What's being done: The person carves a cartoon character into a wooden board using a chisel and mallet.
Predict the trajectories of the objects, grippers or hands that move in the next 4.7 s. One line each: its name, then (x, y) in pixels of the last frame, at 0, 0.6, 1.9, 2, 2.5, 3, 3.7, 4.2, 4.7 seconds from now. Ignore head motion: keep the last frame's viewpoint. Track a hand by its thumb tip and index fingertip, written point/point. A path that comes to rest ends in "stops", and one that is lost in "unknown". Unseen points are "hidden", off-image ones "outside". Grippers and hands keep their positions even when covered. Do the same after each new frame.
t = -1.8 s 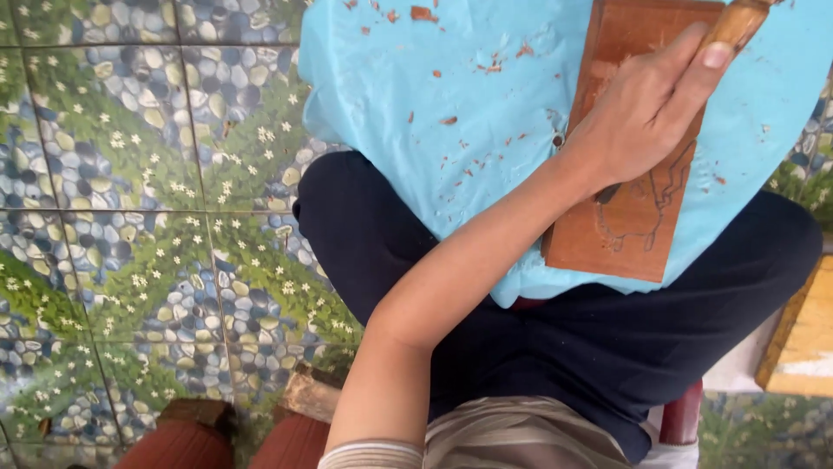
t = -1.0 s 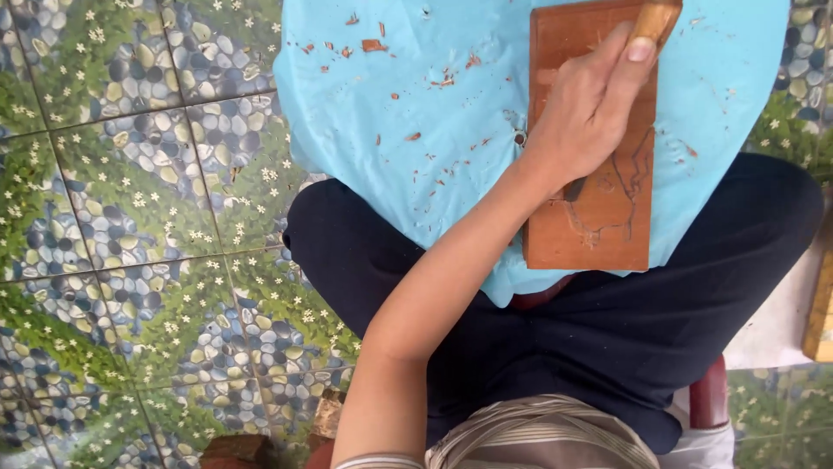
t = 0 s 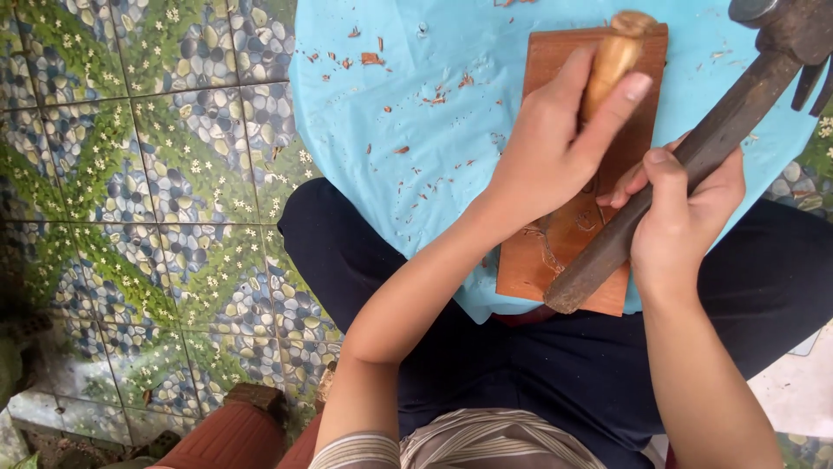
wooden-handled chisel: (599, 102) (488, 255) (494, 241) (494, 244) (485, 237) (491, 231) (419, 205) (491, 119) (498, 79)
claw hammer with dark handle: (703, 146) (707, 150) (705, 198) (700, 192) (689, 181) (687, 184) (692, 172) (678, 183) (669, 193)
wooden board with Pikachu drawing: (582, 169) (583, 165) (583, 166) (582, 164) (581, 153) (579, 154) (578, 156) (575, 147) (578, 127)
left hand: (637, 90)/(624, 66) (516, 232)/(534, 237) (536, 232)/(501, 210) (535, 234)/(503, 199) (499, 219)/(503, 162) (502, 213)/(507, 205) (458, 173)/(443, 158) (486, 51)/(492, 74) (504, 41)/(517, 42)
right hand: (655, 150)/(667, 160) (658, 152)/(674, 149) (682, 184)/(699, 175) (682, 178)/(700, 170) (679, 159)/(692, 151) (657, 165)/(669, 164) (663, 159)/(673, 160) (664, 157)/(676, 155) (669, 158)/(679, 152)

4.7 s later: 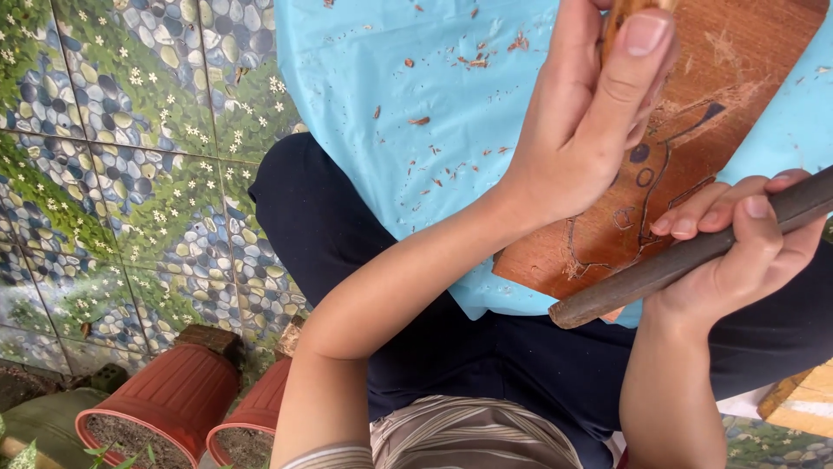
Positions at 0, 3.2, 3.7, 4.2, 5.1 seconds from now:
wooden-handled chisel: (614, 78) (694, 146) (689, 149) (616, 190) (566, 294)
claw hammer with dark handle: (735, 234) hidden (824, 164) (783, 167) (828, 184)
wooden board with Pikachu drawing: (657, 141) (674, 192) stops
left hand: (653, 27)/(656, 26) (774, 144)/(729, 163) (761, 141)/(727, 161) (626, 124)/(629, 201) (622, 316)/(595, 282)

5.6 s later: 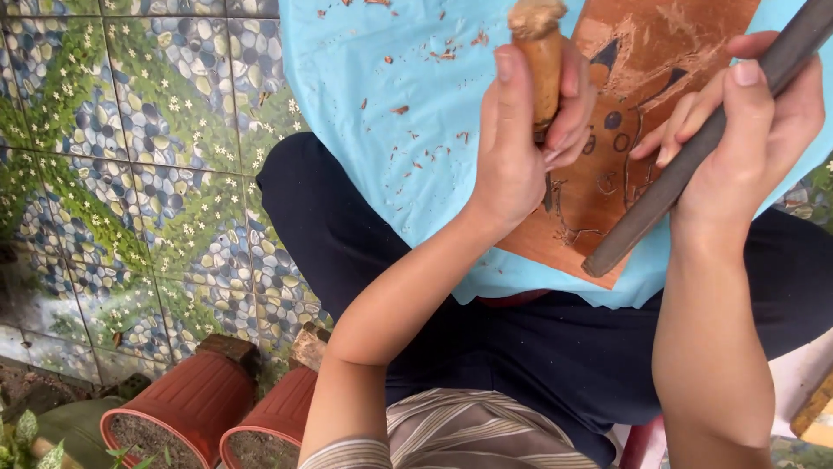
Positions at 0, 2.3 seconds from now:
wooden-handled chisel: (540, 111) (667, 254)
left hand: (511, 55)/(570, 98) (720, 241)/(724, 260)

